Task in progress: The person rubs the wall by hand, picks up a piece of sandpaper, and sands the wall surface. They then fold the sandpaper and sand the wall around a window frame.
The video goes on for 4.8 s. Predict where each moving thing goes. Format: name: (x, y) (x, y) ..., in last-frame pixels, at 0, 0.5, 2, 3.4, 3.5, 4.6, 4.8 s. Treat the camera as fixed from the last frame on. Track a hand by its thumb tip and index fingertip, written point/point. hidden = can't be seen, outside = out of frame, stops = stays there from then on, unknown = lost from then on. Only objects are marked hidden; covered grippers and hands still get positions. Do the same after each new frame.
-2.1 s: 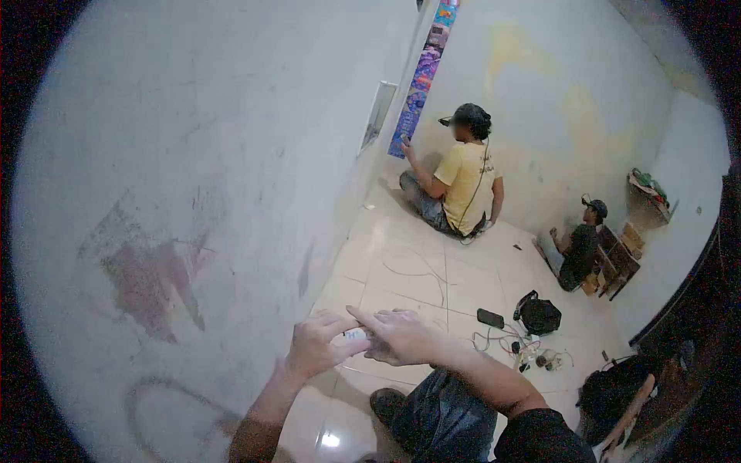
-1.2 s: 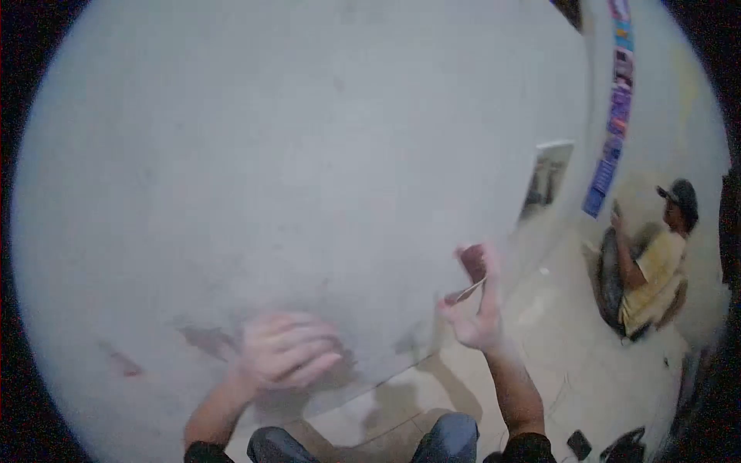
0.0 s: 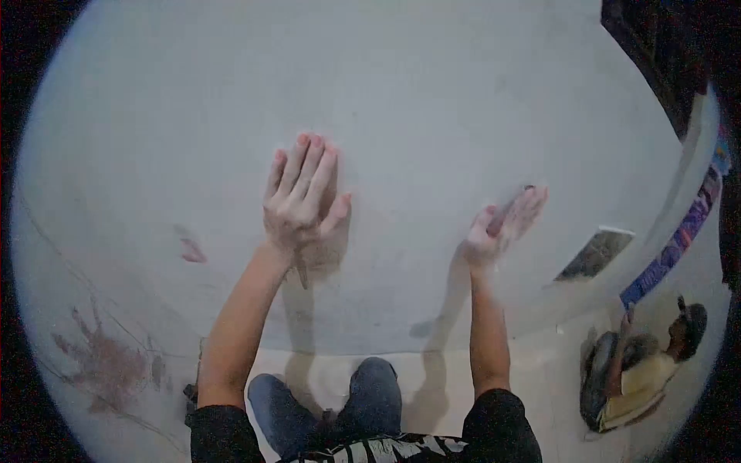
folded reddish-brown sandpaper: (509, 208) (551, 146) (448, 197) (443, 291) (444, 292) (494, 268) (518, 246)
left hand: (341, 191)/(327, 146) (381, 179)/(383, 140) (337, 155)/(340, 130) (491, 216)/(521, 197) (492, 218)/(521, 199) (491, 219)/(519, 198) (493, 209)/(520, 196)
right hand: (489, 203)/(533, 185) (535, 132)/(572, 138) (433, 212)/(456, 190) (445, 283)/(450, 293) (446, 283)/(451, 295) (485, 259)/(504, 264) (509, 239)/(529, 241)

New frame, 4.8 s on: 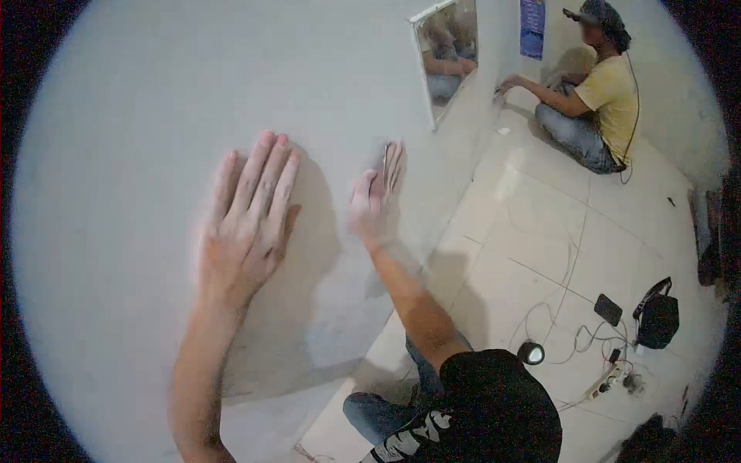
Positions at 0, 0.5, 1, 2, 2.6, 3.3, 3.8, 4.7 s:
folded reddish-brown sandpaper: (386, 166) (359, 129) (291, 56) (111, 128) (111, 39) hidden hidden hidden
left hand: (289, 209)/(292, 148) (274, 215)/(287, 157) (149, 326)/(103, 291) (109, 340)/(70, 337) (122, 323)/(82, 310) (129, 323)/(88, 308) (138, 331)/(98, 314) (144, 339)/(108, 323)
right hand: (366, 174)/(390, 144) (342, 151)/(366, 106) (265, 90)/(309, 21) (93, 200)/(92, 81) unknown

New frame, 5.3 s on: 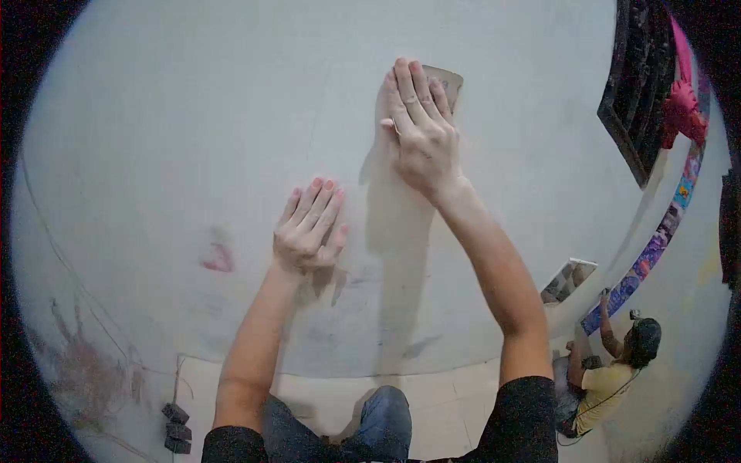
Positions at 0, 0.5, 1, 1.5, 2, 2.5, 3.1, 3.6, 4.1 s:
folded reddish-brown sandpaper: (441, 88) (377, 100) (383, 138) (378, 163) (441, 352) (460, 419) (456, 414) stops
left hand: (337, 223)/(336, 189) (335, 224)/(336, 194) (311, 216)/(284, 180) (301, 208)/(280, 173) (316, 213)/(290, 179) (438, 277)/(450, 241) (465, 240)/(489, 220) (443, 270)/(465, 222) (440, 264)/(475, 243)
right hand: (385, 116)/(390, 76) (342, 149)/(333, 118) (354, 194)/(337, 157) (352, 213)/(337, 185) (443, 385)/(444, 370) (463, 421)/(466, 416) (465, 415)/(456, 417) (465, 413)/(452, 418) (459, 417)/(450, 417)

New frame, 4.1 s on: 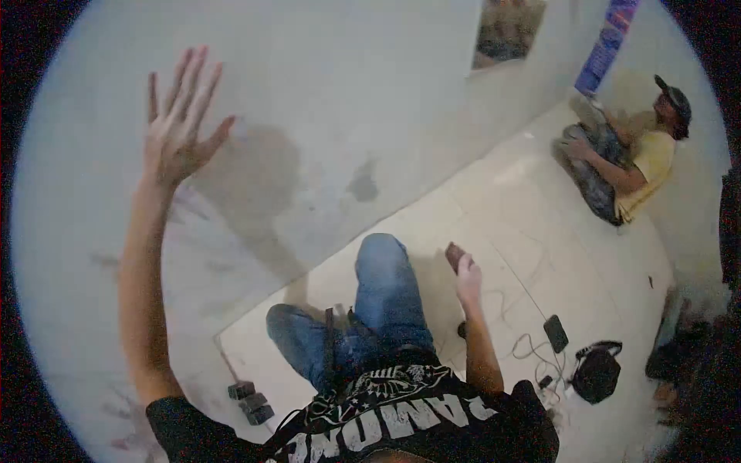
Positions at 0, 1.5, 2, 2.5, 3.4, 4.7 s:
folded reddish-brown sandpaper: (455, 256) (382, 207) (364, 228) (340, 256) (366, 249) (343, 250)
left hand: (230, 113)/(221, 60) (300, 157)/(301, 142) (365, 222)/(360, 221) (338, 248)/(340, 246) (360, 248)/(354, 244) (335, 246)/(330, 235)
right hand: (459, 254)/(452, 255) (400, 204)/(384, 206) (378, 224)/(374, 228) (343, 252)/(342, 249) (363, 247)/(364, 244) (354, 188)/(377, 174)

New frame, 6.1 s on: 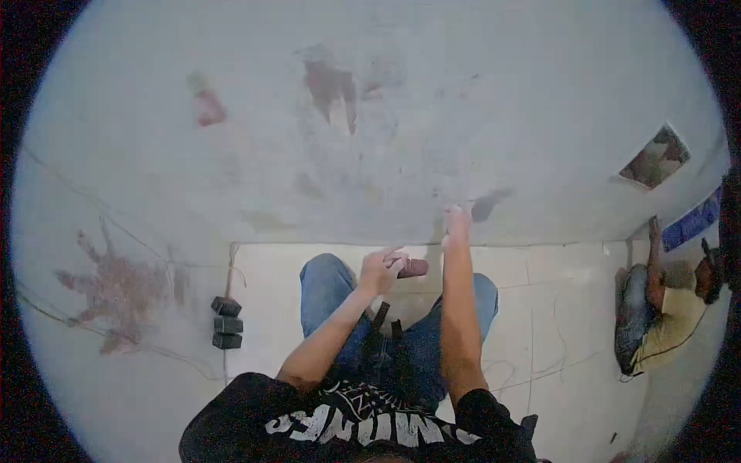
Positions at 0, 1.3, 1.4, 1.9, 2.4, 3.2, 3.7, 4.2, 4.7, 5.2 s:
folded reddish-brown sandpaper: (408, 267) (331, 239) (318, 255) (333, 246) (349, 242) (342, 259) (337, 251) (323, 241) (332, 236) (345, 240)
left hand: (403, 261)/(403, 248) (338, 214)/(331, 214) (321, 214)/(314, 219) (326, 203)/(323, 202) (352, 221)/(351, 218) (343, 230)/(341, 228) (337, 219)/(334, 218) (322, 210)/(319, 210) (334, 202)/(329, 206) (347, 204)/(342, 208)
right hand: (449, 206)/(453, 200) (324, 242)/(328, 239) (313, 252)/(316, 244) (373, 196)/(374, 208) (370, 188)/(372, 209) (372, 192)/(375, 213) (368, 190)/(374, 212) (346, 212)/(348, 211) (348, 224)/(357, 207) (464, 205)/(474, 206)

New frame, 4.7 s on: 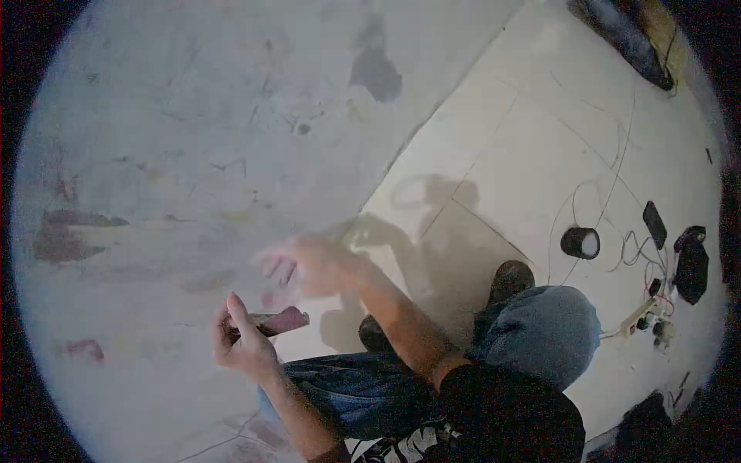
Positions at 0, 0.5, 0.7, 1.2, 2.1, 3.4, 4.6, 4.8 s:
folded reddish-brown sandpaper: (276, 323) (292, 311) (294, 300) (296, 302) (389, 230) (409, 158) (429, 91) (419, 68)
left hand: (231, 297)/(236, 302) (242, 280)/(247, 288) (246, 268)/(250, 274) (258, 267)/(260, 273) (339, 158)/(331, 156) (413, 107)/(408, 99) (398, 45)/(420, 50) (391, 48)/(415, 54)
right hand: (270, 296)/(263, 260) (364, 100)/(378, 88) (367, 92)/(377, 81) (357, 97)/(362, 90) (366, 83)/(365, 79) (384, 85)/(388, 85) (393, 105)/(424, 64) (388, 113)/(427, 62)

